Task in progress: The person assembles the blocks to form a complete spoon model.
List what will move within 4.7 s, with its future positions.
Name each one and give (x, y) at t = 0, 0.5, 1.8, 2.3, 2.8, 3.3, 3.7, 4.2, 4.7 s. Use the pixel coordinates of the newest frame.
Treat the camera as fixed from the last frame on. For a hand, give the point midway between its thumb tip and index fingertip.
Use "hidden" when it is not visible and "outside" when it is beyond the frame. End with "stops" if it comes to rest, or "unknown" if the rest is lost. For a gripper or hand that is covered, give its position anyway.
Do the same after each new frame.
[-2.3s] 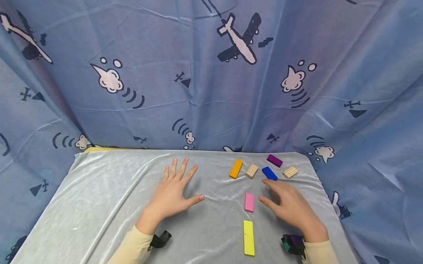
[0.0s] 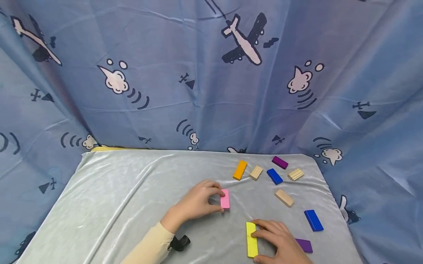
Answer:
pink block: (225, 199) (208, 217) (208, 220) (207, 220) (208, 225) stops
long yellow block: (252, 240) (252, 239) (251, 239) (246, 228) (231, 210) (214, 198) (212, 199) stops
left hand: (231, 203) (215, 220) (214, 224) (214, 224) (215, 228) stops
right hand: (256, 245) (257, 244) (257, 244) (251, 234) (238, 217) (221, 205) (218, 205) stops

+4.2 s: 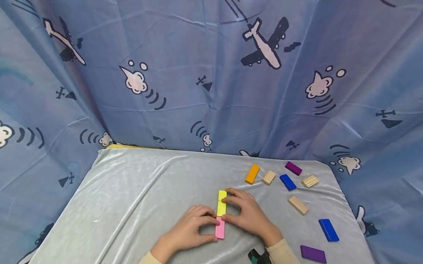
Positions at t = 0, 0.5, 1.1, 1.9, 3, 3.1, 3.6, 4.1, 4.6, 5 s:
wide purple block: (313, 254) (313, 254) (313, 254) (313, 254) (314, 256) (313, 255) (313, 256) (299, 243) (248, 242) (224, 249)
right hand: (228, 209) (228, 209) (232, 206) (280, 232) (319, 263) (319, 262) (320, 261) (304, 249) (255, 249) (232, 258)

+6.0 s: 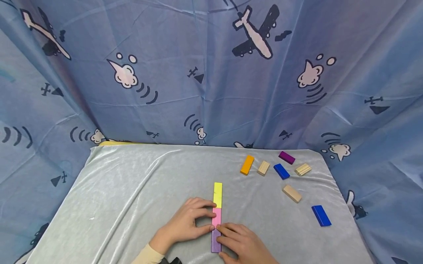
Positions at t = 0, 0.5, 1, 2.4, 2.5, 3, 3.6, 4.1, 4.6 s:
blue block: (321, 216) (321, 216) (321, 216) (321, 215) (321, 215) (322, 215) (318, 209) (283, 191) (249, 179)
right hand: (224, 248) (224, 247) (238, 229) (327, 217) (327, 218) (328, 218) (325, 213) (292, 194) (259, 183)

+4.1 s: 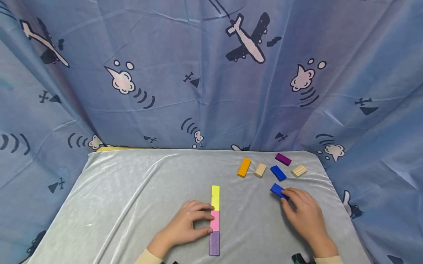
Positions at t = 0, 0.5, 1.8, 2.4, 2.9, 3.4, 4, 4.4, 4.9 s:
blue block: (280, 192) (246, 181) (216, 182) stops
right hand: (289, 195) (256, 185) (225, 183) (227, 179) (239, 169) (252, 164) (252, 165) (253, 166) (248, 164)

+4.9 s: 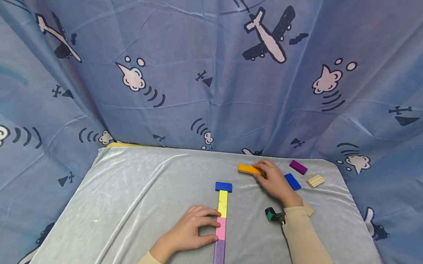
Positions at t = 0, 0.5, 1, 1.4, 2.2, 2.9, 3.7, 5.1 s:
orange block: (250, 170) (235, 170) (227, 177) stops
right hand: (259, 170) (246, 171) (237, 177) (236, 179) (236, 179) (238, 176) (272, 171) (271, 177)

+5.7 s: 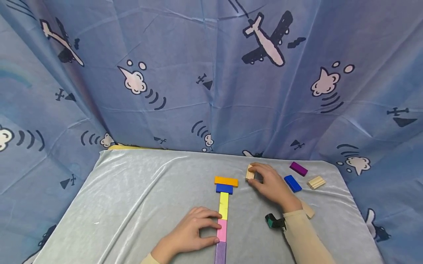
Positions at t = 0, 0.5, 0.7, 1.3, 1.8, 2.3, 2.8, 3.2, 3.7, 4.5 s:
short natural wood block: (251, 173) (239, 171) stops
right hand: (255, 175) (244, 173) (243, 174) (243, 175) (244, 176) (265, 172) (290, 170) (308, 171) (320, 180) (319, 179)

